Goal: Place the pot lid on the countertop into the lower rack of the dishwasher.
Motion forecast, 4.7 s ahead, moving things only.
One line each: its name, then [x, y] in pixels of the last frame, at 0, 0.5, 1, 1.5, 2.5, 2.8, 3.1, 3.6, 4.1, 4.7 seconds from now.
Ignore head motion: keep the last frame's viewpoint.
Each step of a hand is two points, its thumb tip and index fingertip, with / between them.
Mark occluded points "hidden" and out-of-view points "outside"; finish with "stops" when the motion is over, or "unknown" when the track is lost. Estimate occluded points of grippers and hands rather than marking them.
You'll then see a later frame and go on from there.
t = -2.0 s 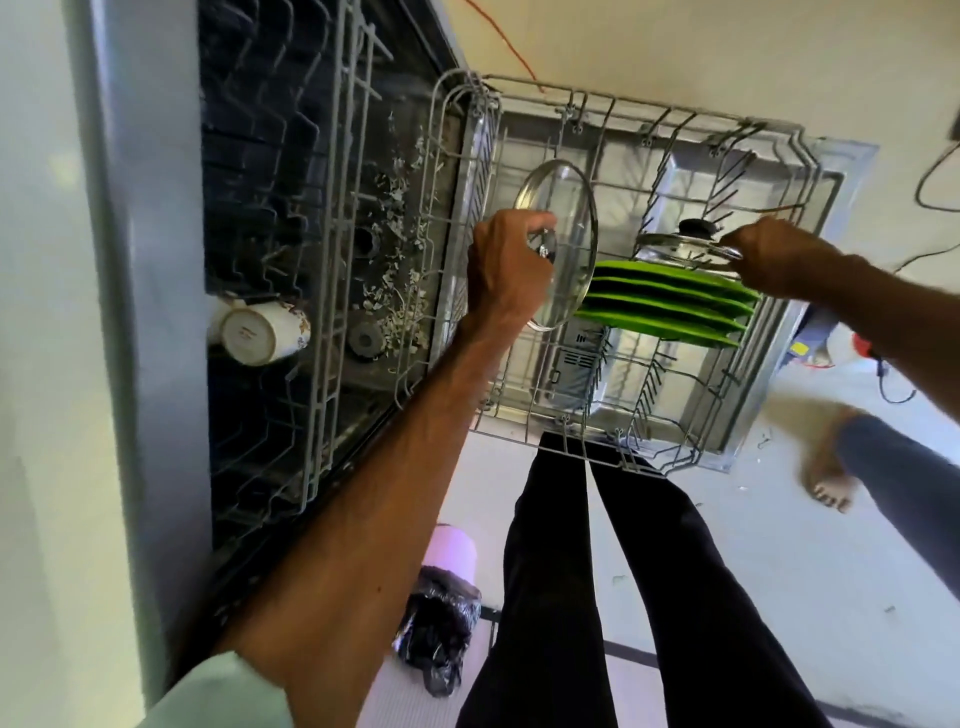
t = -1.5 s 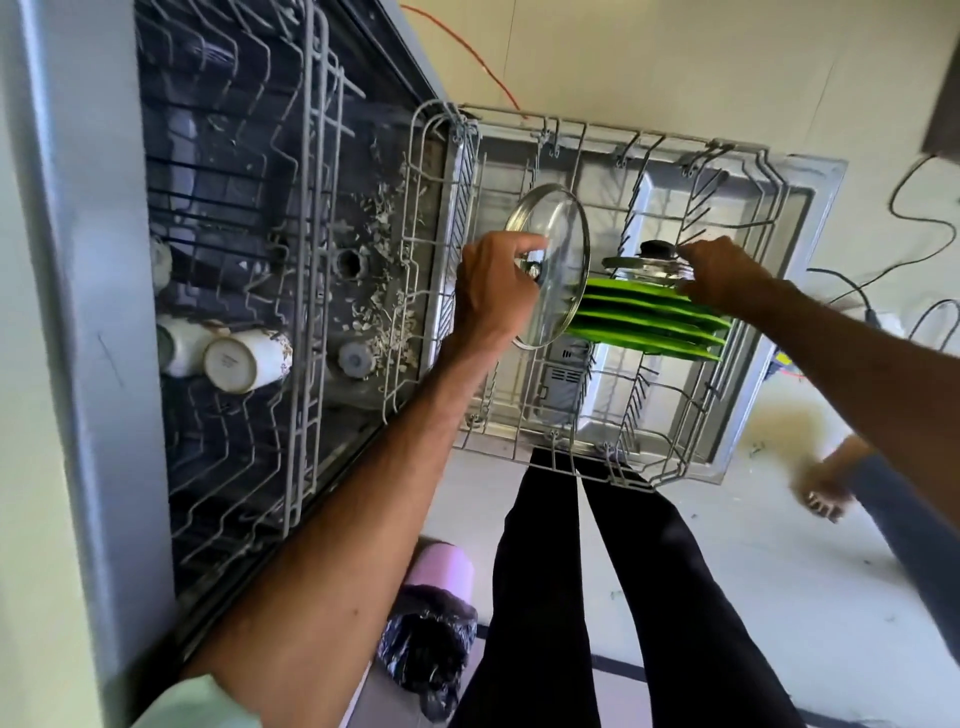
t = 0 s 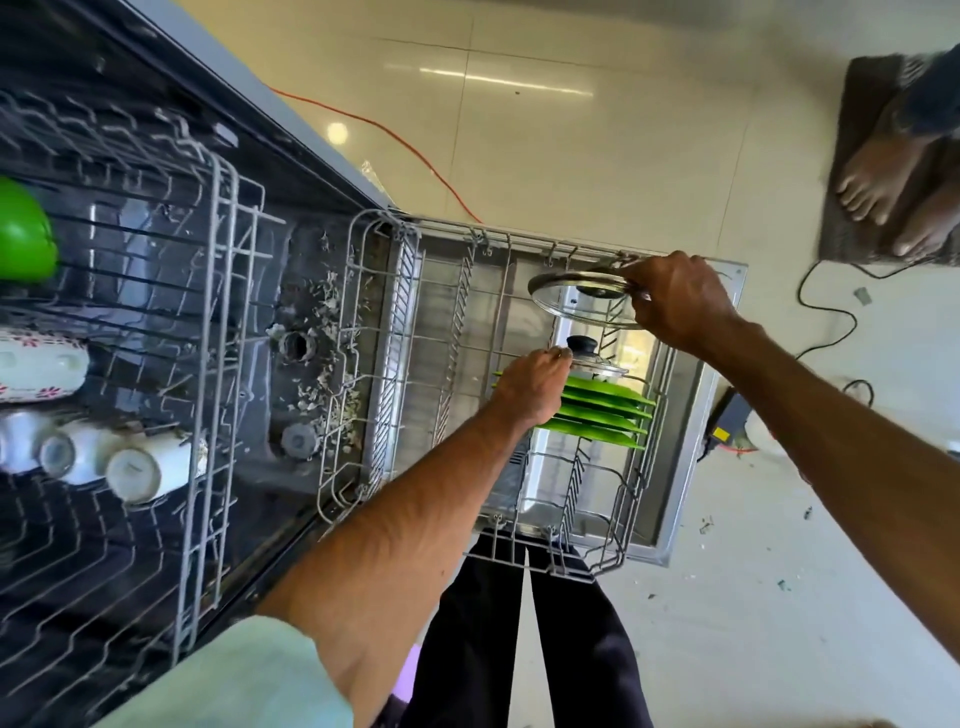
glass pot lid with steel rim: [590, 297] [591, 297] [589, 312] [578, 322] [582, 330] [591, 334] stops
left hand: [545, 382]/[565, 346] [539, 379]/[562, 345] [539, 379]/[562, 345] [537, 382]/[559, 343] [528, 394]/[556, 344] [510, 433]/[536, 390] [502, 539]/[519, 481] outside unknown
right hand: [644, 294]/[629, 291] [641, 289]/[630, 287] [641, 307]/[626, 297] [608, 321]/[590, 298] [621, 364]/[631, 323] [631, 417]/[634, 386] [593, 497]/[586, 464] outside unknown

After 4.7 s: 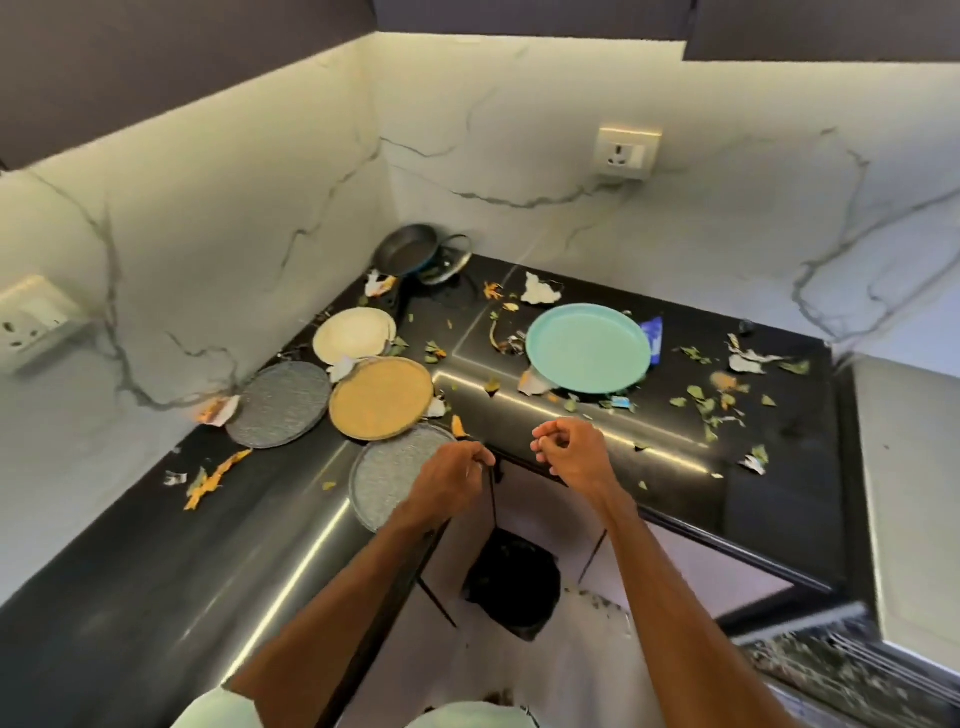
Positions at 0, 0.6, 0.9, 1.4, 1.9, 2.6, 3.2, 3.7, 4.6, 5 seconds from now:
glass pot lid with steel rim: [446, 260] [446, 260] [446, 260] [446, 260] [446, 260] [466, 290] [550, 339] [747, 532] outside outside
left hand: [472, 467]/[488, 466] [440, 428]/[450, 414] [450, 397]/[453, 378] [470, 369]/[451, 333] [474, 371]/[453, 336] [476, 369]/[455, 340] [474, 412]/[492, 395] [635, 503]/[637, 516] outside outside
right hand: [548, 443]/[536, 442] [497, 409]/[490, 406] [482, 385]/[475, 378] [454, 315]/[457, 306] [444, 265]/[457, 278] [473, 295]/[476, 297] [566, 354]/[563, 359] [792, 546]/[784, 572] outside outside

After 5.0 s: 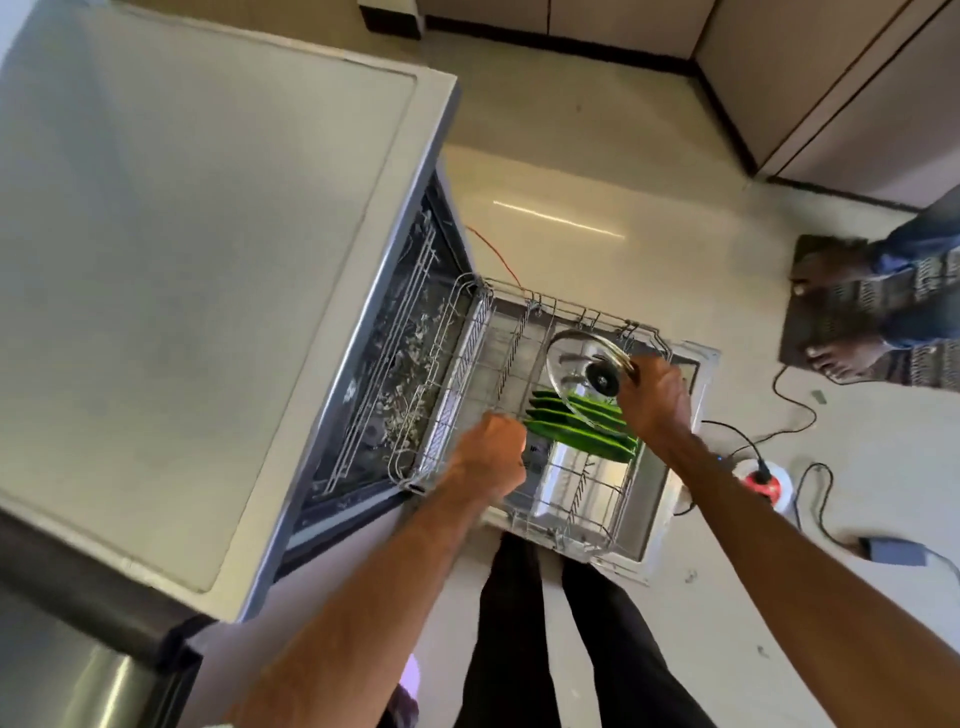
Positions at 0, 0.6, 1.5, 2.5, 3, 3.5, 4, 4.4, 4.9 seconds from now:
glass pot lid with steel rim: [597, 380] [632, 304] [619, 315] [615, 319] [615, 316] [618, 324] stops
left hand: [506, 455]/[516, 442] [581, 386]/[590, 347] [578, 386]/[595, 342] [572, 388]/[591, 351] [574, 385]/[590, 347] [575, 382]/[588, 351] [577, 346]/[575, 349] [582, 345]/[587, 347] [572, 356]/[581, 341]
right hand: [628, 375]/[624, 381] [668, 307]/[658, 307] [645, 316]/[636, 309] [637, 315]/[632, 316] [630, 314]/[633, 307] [641, 325]/[642, 313] [638, 319]/[640, 306] [645, 319]/[642, 315] [647, 317]/[645, 315]

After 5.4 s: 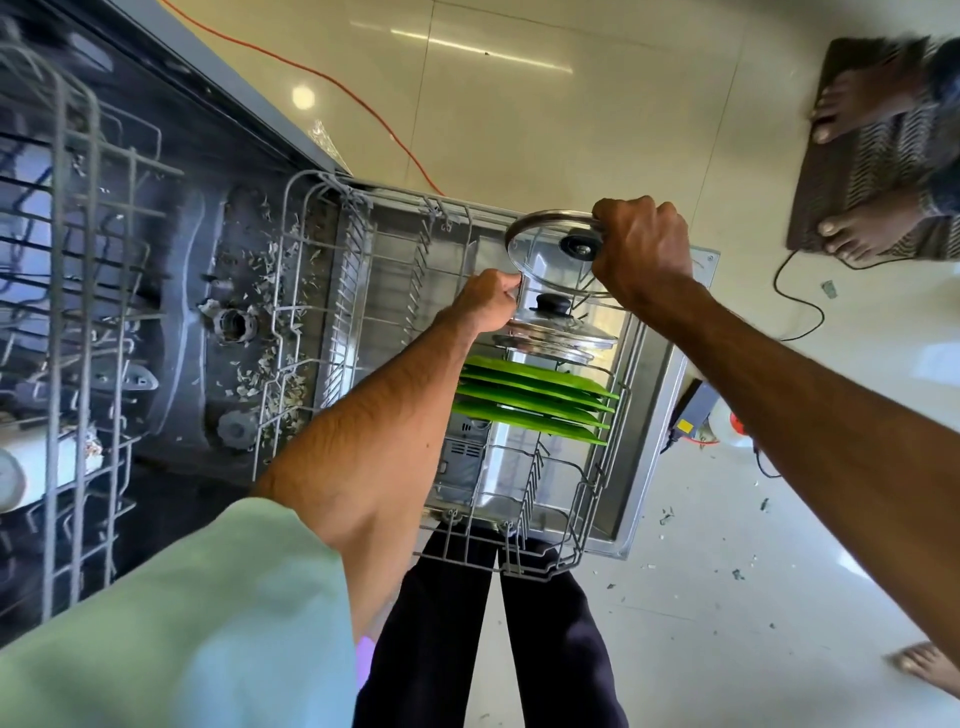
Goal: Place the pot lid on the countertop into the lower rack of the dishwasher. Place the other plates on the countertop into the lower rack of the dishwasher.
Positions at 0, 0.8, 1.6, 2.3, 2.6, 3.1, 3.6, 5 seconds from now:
glass pot lid with steel rim: [571, 254] [542, 263] [568, 279] [568, 279] [568, 279] [568, 279] hidden hidden
left hand: [501, 302]/[515, 277] [501, 257]/[503, 259] [456, 318]/[464, 263] [431, 592]/[450, 536] outside outside outside outside
right hand: [600, 231]/[614, 220] [548, 270]/[544, 245] [625, 293]/[632, 263] [543, 586]/[530, 523] outside outside unknown

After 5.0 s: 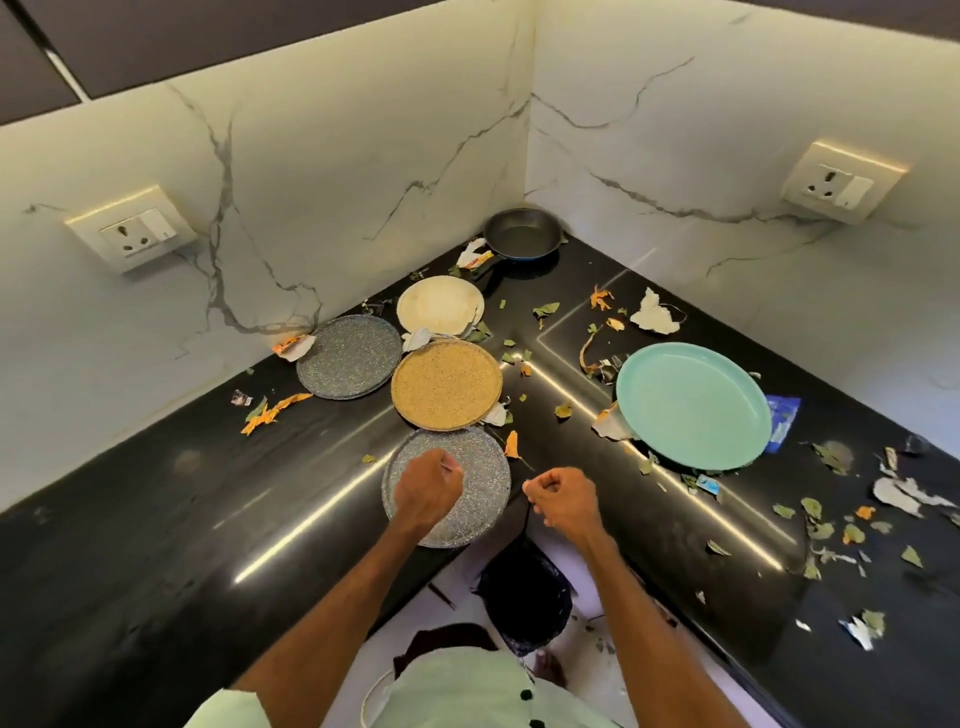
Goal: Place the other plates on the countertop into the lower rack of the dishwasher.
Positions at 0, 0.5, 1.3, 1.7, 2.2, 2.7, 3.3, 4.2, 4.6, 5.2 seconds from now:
small cream plate: [439, 306] [439, 306] [439, 306] [443, 308] [445, 304] [517, 325] [623, 515] outside outside outside
tan speckled plate: [447, 384] [447, 384] [447, 384] [447, 384] [452, 379] [415, 343] [516, 451] outside outside outside
left hand: [461, 468]/[457, 472] [385, 471]/[385, 463] [395, 388]/[381, 395] [400, 400]/[388, 411] [406, 391]/[401, 402] [389, 336]/[389, 354] [510, 417]/[517, 413] outside outside outside
right hand: [523, 487]/[531, 499] [493, 469]/[506, 467] [479, 334]/[475, 338] [468, 306]/[486, 309] [476, 297]/[483, 303] [517, 346]/[525, 347] [666, 546]/[659, 555] outside outside outside

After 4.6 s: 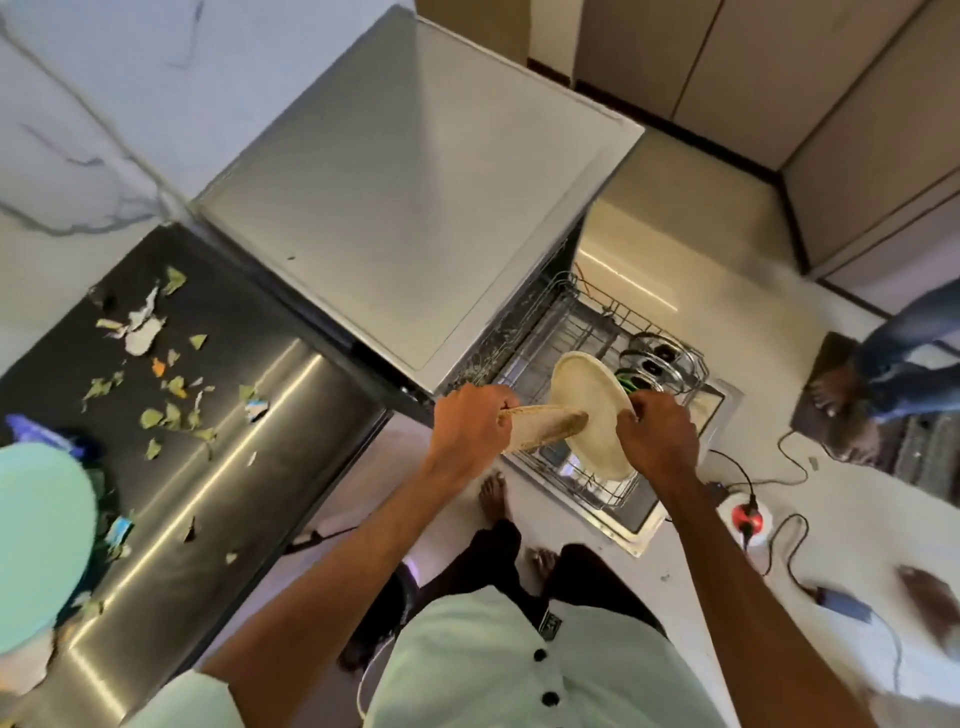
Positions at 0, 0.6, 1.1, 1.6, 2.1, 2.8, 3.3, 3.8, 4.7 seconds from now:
small cream plate: [594, 414] [640, 324] [601, 306] [578, 304] [577, 301] [581, 299] [577, 299] [568, 310] [595, 306]
tan speckled plate: [528, 428] [580, 337] [558, 330] [543, 334] [543, 327] [541, 328] [541, 328] [544, 329] [613, 282]
left hand: [503, 409]/[518, 394] [559, 337]/[560, 332] [542, 342]/[542, 331] [531, 347]/[528, 339] [533, 337]/[528, 334] [532, 341]/[528, 334] [534, 342]/[527, 335] [535, 342]/[530, 335] [576, 284]/[578, 265]
right hand: [626, 414]/[621, 410] [662, 342]/[662, 337] [618, 320]/[618, 316] [597, 313]/[594, 307] [598, 308]/[595, 303] [602, 305]/[598, 299] [596, 303]/[595, 298] [588, 320]/[584, 314] [634, 289]/[633, 293]

